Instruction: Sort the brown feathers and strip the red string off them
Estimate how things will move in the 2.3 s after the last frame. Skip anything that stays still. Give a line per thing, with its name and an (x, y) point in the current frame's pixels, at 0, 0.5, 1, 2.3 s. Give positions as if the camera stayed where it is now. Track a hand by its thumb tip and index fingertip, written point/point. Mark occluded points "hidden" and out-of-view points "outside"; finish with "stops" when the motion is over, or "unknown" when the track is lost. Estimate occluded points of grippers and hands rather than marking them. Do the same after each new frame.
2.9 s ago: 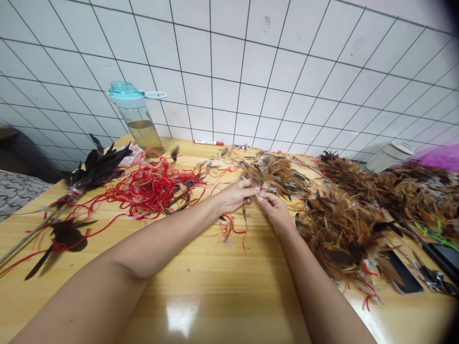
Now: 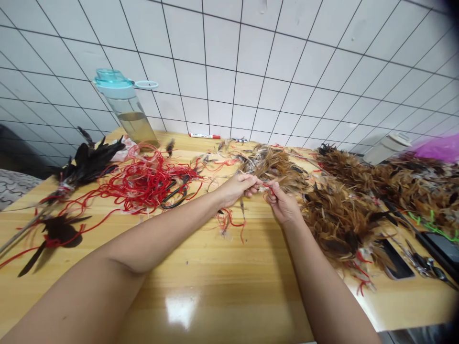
brown feather bunch tied with red string: (279, 170) (276, 171) (272, 170) (261, 169)
left hand: (261, 178)/(261, 184) (263, 190)/(258, 193) (264, 190)/(260, 194) (259, 186)/(258, 184)
right hand: (274, 183)/(270, 185) (268, 186)/(268, 188) (262, 188)/(264, 188) (255, 194)/(254, 190)

